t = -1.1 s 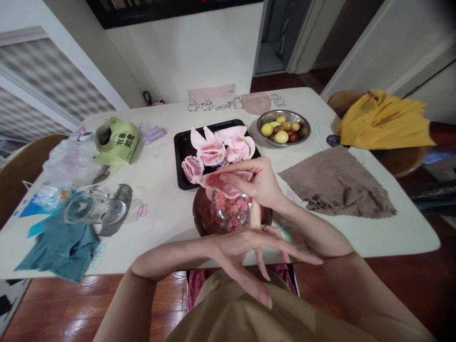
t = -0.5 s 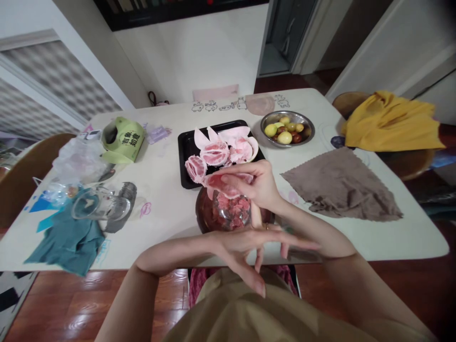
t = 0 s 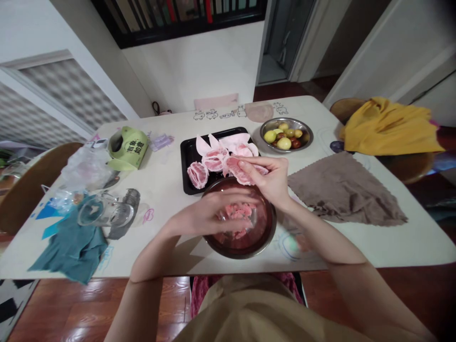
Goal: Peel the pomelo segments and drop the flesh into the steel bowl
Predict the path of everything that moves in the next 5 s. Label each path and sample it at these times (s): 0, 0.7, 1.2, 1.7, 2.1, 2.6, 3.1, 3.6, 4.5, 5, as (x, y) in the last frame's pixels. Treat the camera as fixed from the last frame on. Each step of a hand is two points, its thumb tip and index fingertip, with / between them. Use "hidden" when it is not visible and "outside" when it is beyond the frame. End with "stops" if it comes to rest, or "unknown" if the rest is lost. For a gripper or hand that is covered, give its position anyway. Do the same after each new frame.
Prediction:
pink pomelo segment: (242, 170) (238, 174) (239, 172) (233, 176) (229, 181) (224, 175) (231, 182) (231, 182) (234, 185) (233, 188)
left hand: (250, 228)/(263, 204) (212, 161)/(206, 195) (188, 154)/(194, 190) (236, 172)/(233, 174) (231, 177)/(233, 167) (230, 175)/(228, 167) (234, 188)/(230, 177) (234, 184)/(234, 173) (234, 187)/(235, 176) (237, 183)/(240, 175)
right hand: (239, 162)/(236, 157) (232, 170)/(232, 166) (235, 168)/(233, 163) (233, 171)/(234, 168) (235, 175)/(229, 164) (239, 174)/(235, 170) (239, 180)/(235, 175) (243, 176)/(239, 175) (246, 177)/(240, 181) (257, 163)/(250, 165)

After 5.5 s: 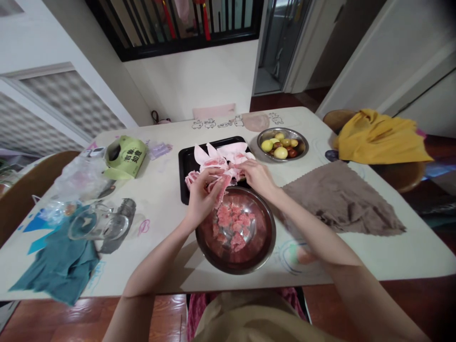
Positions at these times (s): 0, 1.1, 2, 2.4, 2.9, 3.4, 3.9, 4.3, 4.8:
pink pomelo segment: (219, 187) (218, 188) (208, 185) (213, 190) (216, 191) (219, 186) (222, 194) (222, 202) (220, 197)
left hand: (224, 179)/(223, 174) (221, 186)/(219, 182) (212, 175)/(210, 174) (216, 177)/(217, 176) (206, 174)/(224, 173) (227, 195)/(231, 170) (223, 199)/(224, 193) (227, 207)/(225, 207) (225, 203)/(227, 195)
right hand: (245, 169)/(234, 169) (231, 188)/(224, 182) (239, 190)/(229, 188) (235, 199)/(223, 193) (230, 200)/(225, 199) (235, 195)/(227, 188) (237, 202)/(227, 195) (236, 207)/(229, 200) (239, 204)/(229, 199)

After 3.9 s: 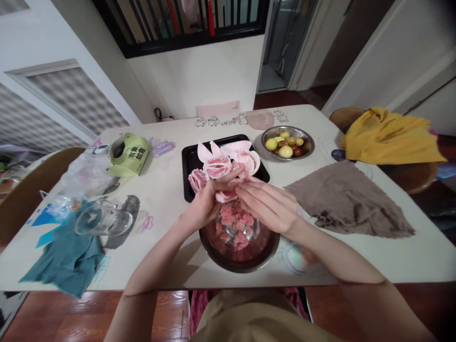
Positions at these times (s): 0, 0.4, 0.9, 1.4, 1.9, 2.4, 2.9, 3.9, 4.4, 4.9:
pink pomelo segment: (227, 193) (227, 201) (225, 195) (231, 202) (228, 186) (229, 189) (227, 187) (228, 184) (221, 180) (219, 176)
left hand: (227, 197)/(229, 192) (232, 206)/(230, 206) (230, 201)/(233, 193) (228, 206)/(239, 199) (237, 197)/(232, 175) (234, 194)/(239, 175) (233, 193)/(228, 160) (238, 188)/(234, 169) (227, 181)/(230, 168) (225, 175)/(223, 170)
right hand: (242, 201)/(232, 194) (241, 206)/(235, 199) (245, 203)/(234, 198) (243, 200)/(237, 196) (242, 201)/(234, 191) (246, 186)/(241, 178) (243, 189)/(231, 178) (246, 178)/(233, 169) (262, 153)/(256, 147) (247, 165)/(242, 160)

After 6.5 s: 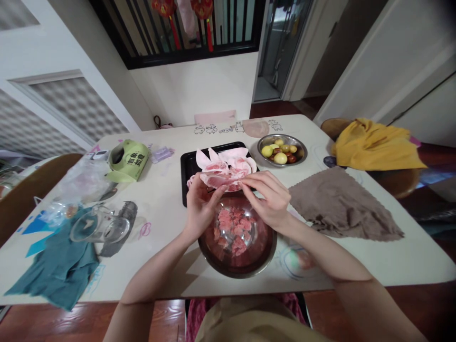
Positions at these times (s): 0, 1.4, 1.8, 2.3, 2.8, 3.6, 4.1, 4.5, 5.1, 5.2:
pink pomelo segment: (221, 181) (220, 191) (222, 190) (230, 191) (228, 187) (230, 190) (229, 190) (225, 189) (225, 195) (225, 195)
left hand: (228, 185)/(218, 182) (232, 191)/(233, 182) (232, 192)/(233, 183) (237, 201)/(239, 182) (229, 191)/(234, 177) (232, 195)/(238, 185) (230, 197)/(233, 190) (231, 190)/(232, 188) (230, 194)/(238, 192) (230, 195)/(238, 193)
right hand: (244, 185)/(239, 184) (243, 184)/(236, 185) (245, 179)/(243, 181) (238, 184)/(237, 184) (237, 188)/(230, 183) (245, 178)/(241, 183) (241, 180)/(241, 182) (239, 186)/(238, 185) (238, 196)/(230, 190) (239, 198)/(230, 190)

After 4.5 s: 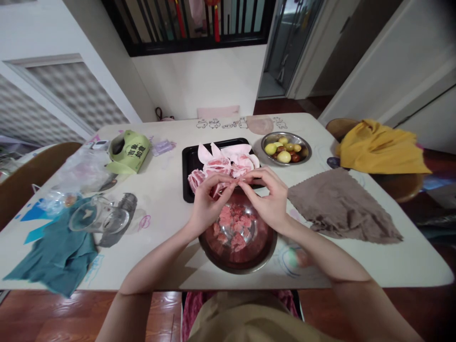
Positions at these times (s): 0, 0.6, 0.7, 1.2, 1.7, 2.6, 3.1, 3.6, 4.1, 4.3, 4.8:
pink pomelo segment: (228, 185) (228, 191) (228, 191) (229, 193) (226, 187) (228, 193) (229, 194) (241, 196) stops
left hand: (235, 186)/(235, 185) (233, 191)/(241, 188) (233, 191)/(242, 189) (231, 193)/(241, 193) (232, 186)/(235, 186) (240, 192)/(238, 190) (241, 194)/(229, 188) (241, 197)/(235, 193) (238, 189)/(237, 188) (236, 187)/(236, 188) (236, 188)/(234, 191)
right hand: (243, 182)/(242, 181) (242, 193)/(235, 186) (242, 194)/(235, 186) (240, 197)/(232, 188) (244, 190)/(241, 183) (244, 190)/(242, 192) (243, 192)/(246, 194) (243, 186)/(246, 191) (242, 191)/(239, 192) (242, 192)/(239, 192) (245, 190)/(243, 191)

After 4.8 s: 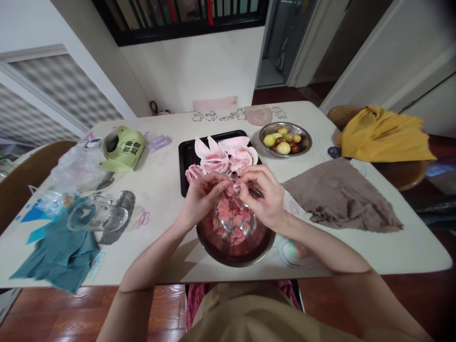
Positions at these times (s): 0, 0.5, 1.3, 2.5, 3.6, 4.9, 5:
pink pomelo segment: (234, 190) (245, 195) (232, 197) (239, 196) (229, 186) hidden hidden
left hand: (232, 182)/(231, 185) (228, 195)/(230, 196) (234, 192)/(235, 186) (234, 209)/(235, 194) (234, 185)/(241, 178) unknown
right hand: (242, 185)/(240, 185) (250, 174)/(250, 176) (238, 188)/(236, 188) (243, 184)/(241, 185) (240, 183)/(231, 179) (242, 161)/(234, 157) (238, 168)/(231, 163)

